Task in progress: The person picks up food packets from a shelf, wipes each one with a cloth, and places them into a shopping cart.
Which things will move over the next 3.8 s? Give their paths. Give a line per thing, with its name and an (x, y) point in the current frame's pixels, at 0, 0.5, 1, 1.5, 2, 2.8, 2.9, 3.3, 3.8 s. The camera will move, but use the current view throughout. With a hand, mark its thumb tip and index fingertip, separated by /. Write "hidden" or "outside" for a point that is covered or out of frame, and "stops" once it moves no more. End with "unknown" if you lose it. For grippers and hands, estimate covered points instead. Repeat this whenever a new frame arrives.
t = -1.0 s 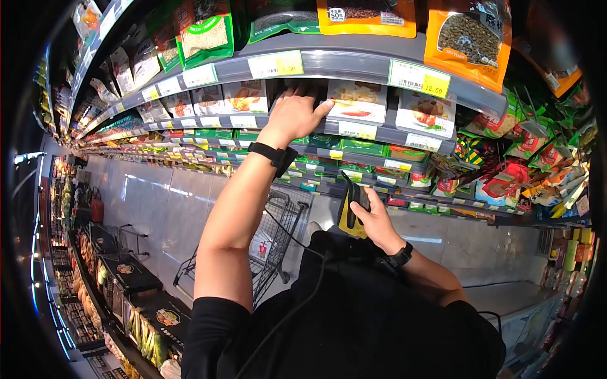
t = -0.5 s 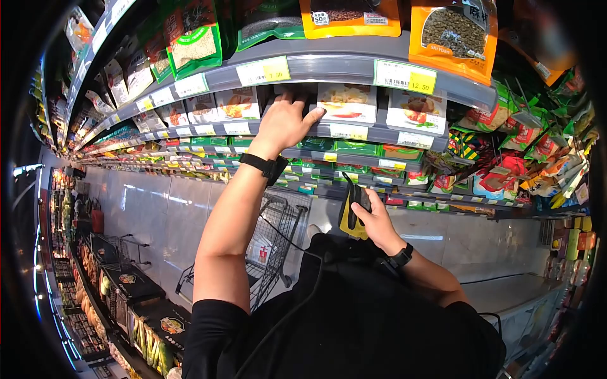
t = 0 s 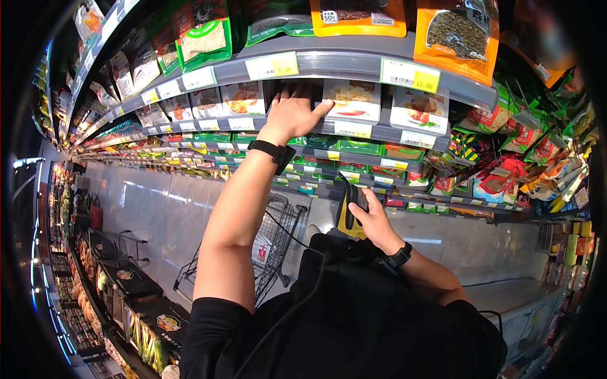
yellow and dark gray cloth: (352, 210) (354, 213) (353, 216) (354, 218) (332, 220) (251, 235) (255, 238) (255, 232) (242, 232)
white food packet with red label: (261, 251) (261, 251) (261, 251) (261, 251) (261, 251) (261, 251) (261, 251) (262, 252) (240, 236)
left hand: (329, 103)/(310, 86) (329, 106)/(310, 85) (329, 104)/(312, 85) (326, 107)/(309, 90) (255, 209)/(256, 208) (252, 251)/(248, 250) (250, 248)/(245, 247) (247, 248)/(243, 245) (223, 235)/(225, 233)
right hand: (351, 204)/(351, 192) (353, 207)/(353, 195) (353, 209)/(353, 197) (354, 212)/(353, 200) (333, 211)/(331, 201) (249, 233)/(253, 226) (253, 236)/(258, 228) (252, 231)/(258, 223) (240, 231)/(244, 221)

